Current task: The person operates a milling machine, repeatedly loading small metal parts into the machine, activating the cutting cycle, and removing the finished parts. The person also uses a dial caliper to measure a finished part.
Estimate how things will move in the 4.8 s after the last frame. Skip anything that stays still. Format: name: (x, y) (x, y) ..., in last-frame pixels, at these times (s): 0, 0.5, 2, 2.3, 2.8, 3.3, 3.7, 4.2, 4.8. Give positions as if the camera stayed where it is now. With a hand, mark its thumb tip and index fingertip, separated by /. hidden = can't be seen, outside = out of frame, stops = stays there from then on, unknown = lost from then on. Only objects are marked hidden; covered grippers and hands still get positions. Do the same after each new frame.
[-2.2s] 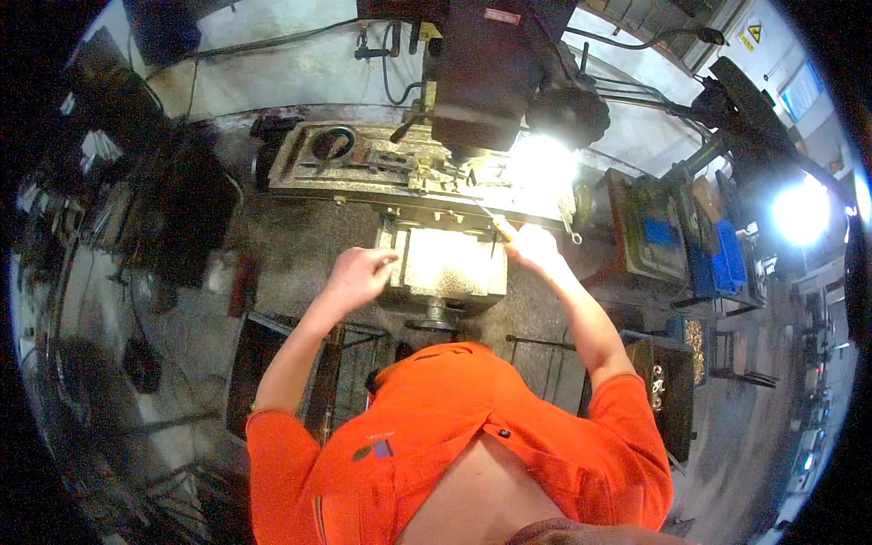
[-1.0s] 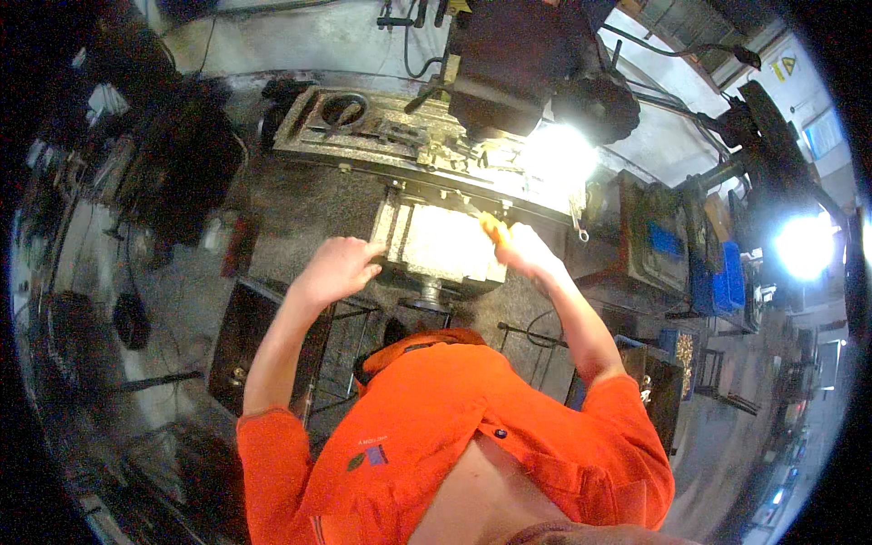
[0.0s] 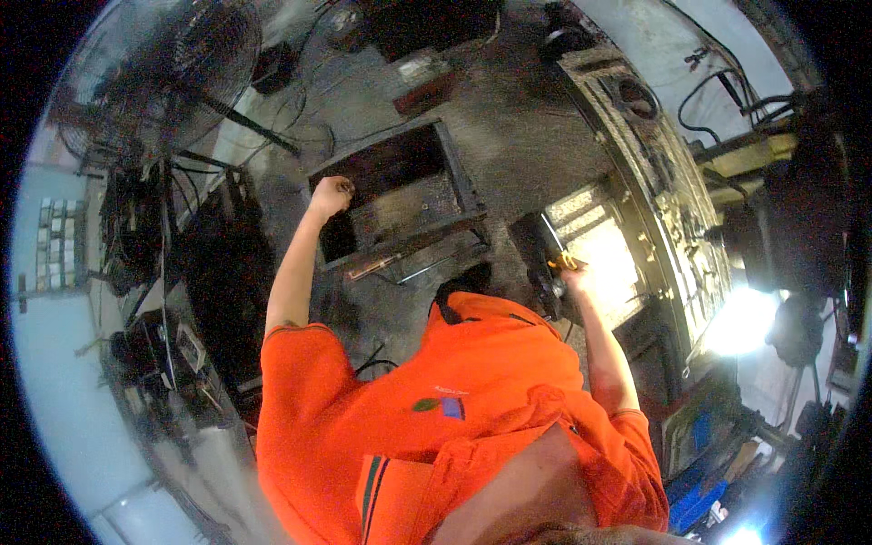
orange air blow gun: (563, 260) (564, 285) stops
small brass part: hidden hidden hidden (402, 166) (568, 259) (592, 298) (597, 291) (676, 214) (672, 215)
left hand: (348, 194)/(352, 187) (349, 211)/(345, 211) (367, 212)/(356, 207) (404, 151)/(409, 151) (578, 246)/(575, 249) (596, 293)/(591, 301) (614, 287)/(612, 298) (675, 225)/(672, 220) (672, 237)/(665, 225)
right hand: (562, 264)/(562, 264) (577, 302)/(575, 296) (580, 322)/(579, 318) (579, 324)/(578, 316) (572, 307)/(572, 290) (581, 320)/(588, 306) (604, 324)/(610, 302) (583, 347)/(587, 333) (579, 363)/(583, 351)

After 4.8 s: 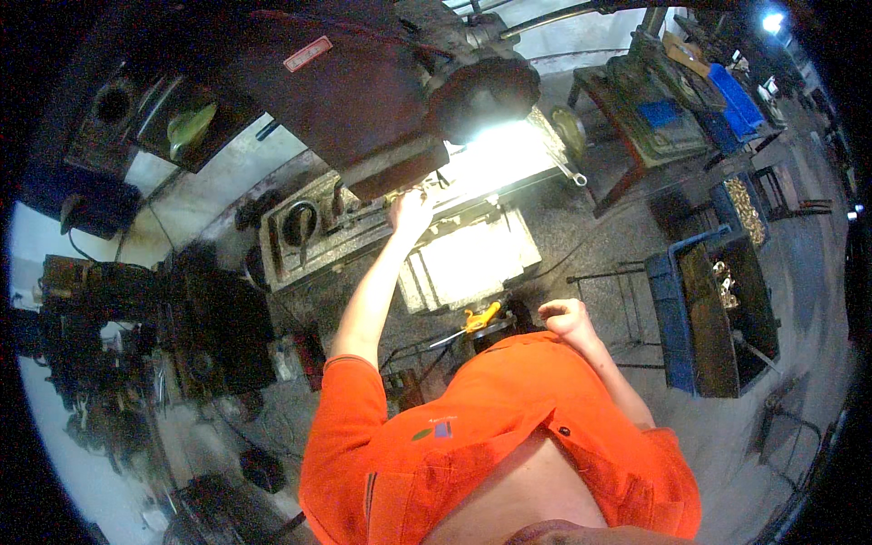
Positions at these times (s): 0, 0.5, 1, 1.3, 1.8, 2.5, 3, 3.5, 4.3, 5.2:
left hand: (434, 197)/(424, 200) (434, 190)/(425, 198) (406, 187)/(391, 198) (393, 187)/(380, 197) (387, 191)/(375, 201) (393, 191)/(382, 199) (392, 190)/(380, 197) (390, 190)/(380, 196) (411, 181)/(402, 184) (429, 190)/(420, 193)
right hand: (551, 320)/(542, 309) (549, 338)/(543, 328) (482, 215)/(468, 212) (457, 184)/(442, 182) (458, 194)/(440, 188) (455, 207)/(444, 200) (441, 232)/(434, 216) (431, 233)/(429, 217) (557, 193)/(562, 185) (576, 201)/(581, 197)

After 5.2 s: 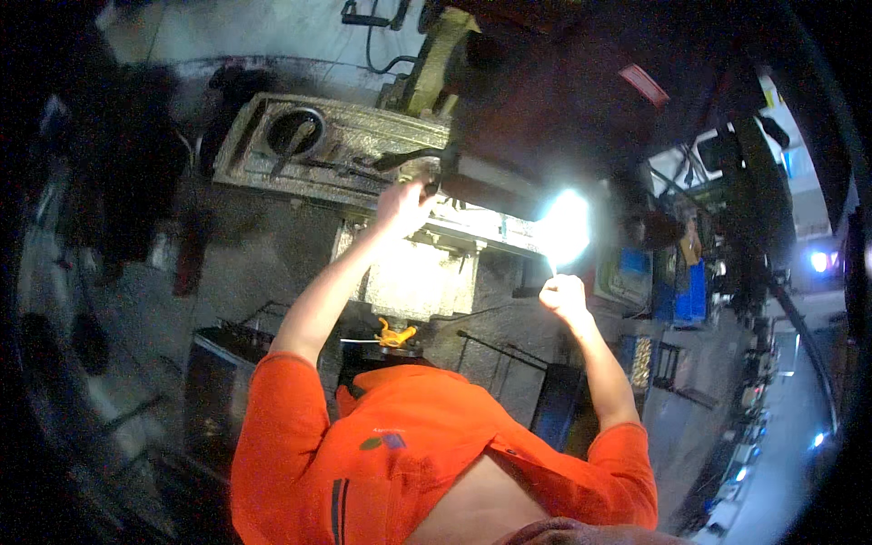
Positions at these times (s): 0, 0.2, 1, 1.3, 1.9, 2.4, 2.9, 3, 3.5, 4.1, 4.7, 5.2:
steel ring wrench: (552, 264) (544, 254) (506, 209) (490, 224) (530, 238) (554, 246) stops
long feed lever with black grip: (763, 272) (763, 272) (763, 272) (763, 272) (763, 272) (763, 272) (763, 272) (738, 350) (611, 320) (589, 300) (567, 277) (551, 260)
left hand: (438, 198)/(425, 192) (445, 219)/(429, 199) (448, 210)/(431, 199) (439, 210)/(425, 194) (348, 39)/outside outside outside outside (334, 274)/(346, 260) (367, 410)/(362, 402) (373, 417)/(366, 407) (378, 416)/(370, 409)
right hand: (545, 293)/(549, 292) (549, 251)/(553, 235) (546, 220)/(553, 211) (507, 261)/(518, 263) (542, 261)/(545, 249) (575, 309)/(575, 300) (796, 394)/(821, 359) (733, 430)/(762, 398) (585, 419)/(594, 394) (565, 407)/(573, 383) (544, 389)/(551, 367) (531, 366)/(537, 351)

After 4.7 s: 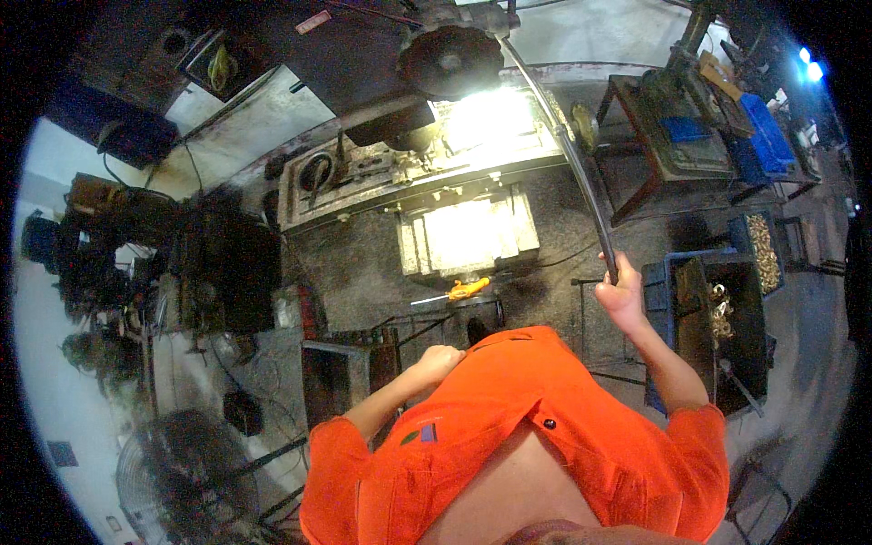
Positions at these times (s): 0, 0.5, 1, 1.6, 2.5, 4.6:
long feed lever with black grip: (575, 161) (565, 157) (562, 154) (559, 149) (549, 142) outside
left hand: (462, 369)/(456, 363) (465, 367)/(459, 363) (463, 370)/(460, 362) (463, 375)/(458, 368) (456, 389)/(451, 382) (446, 285)/(440, 277)
right hand: (604, 284)/(603, 258) (592, 268)/(592, 250) (581, 251)/(582, 245) (577, 239)/(581, 239) (569, 228)/(573, 226) (591, 345)/(587, 340)

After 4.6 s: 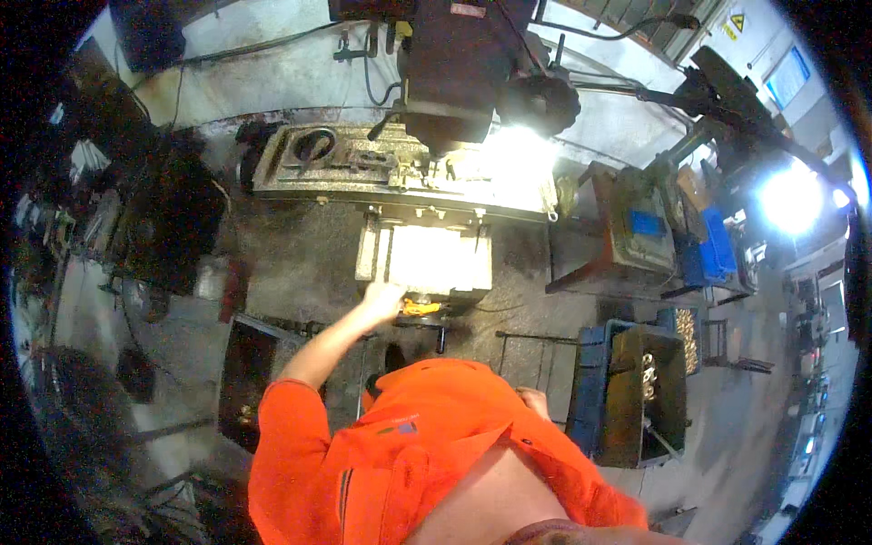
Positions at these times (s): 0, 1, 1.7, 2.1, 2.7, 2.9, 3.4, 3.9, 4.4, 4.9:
orange air blow gun: (418, 308) (513, 267) (479, 217) (482, 215) (442, 306) (443, 308) (426, 312) stops
steel ring wrench: (549, 203) (549, 203) (549, 203) (549, 203) (549, 203) (549, 203) (550, 205) (533, 199) (477, 193) (458, 190)
left hand: (400, 299)/(396, 290) (376, 280)/(378, 275) (367, 322)/(365, 311) (378, 312)/(379, 302) (420, 290)/(429, 275) (421, 307)/(430, 293) (418, 318)/(414, 312) (396, 307)/(393, 301) (388, 292)/(388, 283) (389, 296)/(390, 287)
right hand: (520, 389)/(516, 384) (514, 293)/(522, 288) (485, 243)/(496, 240) (483, 232)/(492, 238) (450, 321)/(454, 317) (462, 322)/(457, 299) (537, 230)/(542, 224) (535, 210)/(529, 218) (497, 222)/(504, 223) (471, 232)/(476, 237)

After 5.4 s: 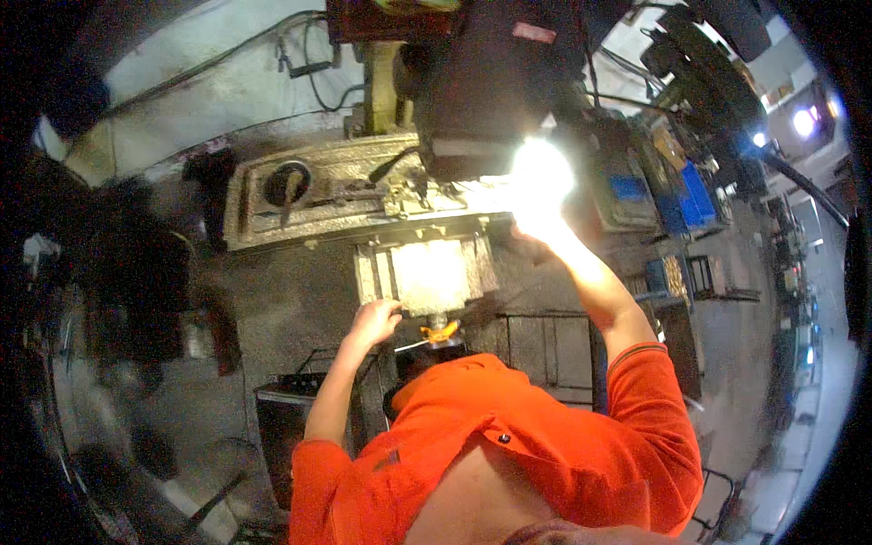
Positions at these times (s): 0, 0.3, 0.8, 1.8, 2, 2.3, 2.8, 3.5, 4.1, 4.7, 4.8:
steel ring wrench: (503, 205) (522, 203) (550, 200) (554, 209) stops
left hand: (400, 317)/(399, 308) (375, 325)/(371, 316) (376, 222)/(374, 213) (406, 191)/(395, 179) (411, 191)/(402, 180) (390, 192)/(382, 183) (390, 185)/(381, 180) (402, 192)/(391, 184) (428, 209)/(415, 201) (410, 191)/(399, 188) (410, 192)/(399, 189)
right hand: (512, 219)/(506, 199) (524, 186)/(524, 170) (538, 227)/(541, 224) (533, 354)/(532, 349) (524, 356)/(522, 351) (518, 355)/(514, 350) (520, 363)/(517, 360) (526, 369)/(525, 362) (532, 362)/(530, 356) (531, 374)/(530, 369) (530, 376)/(529, 371)

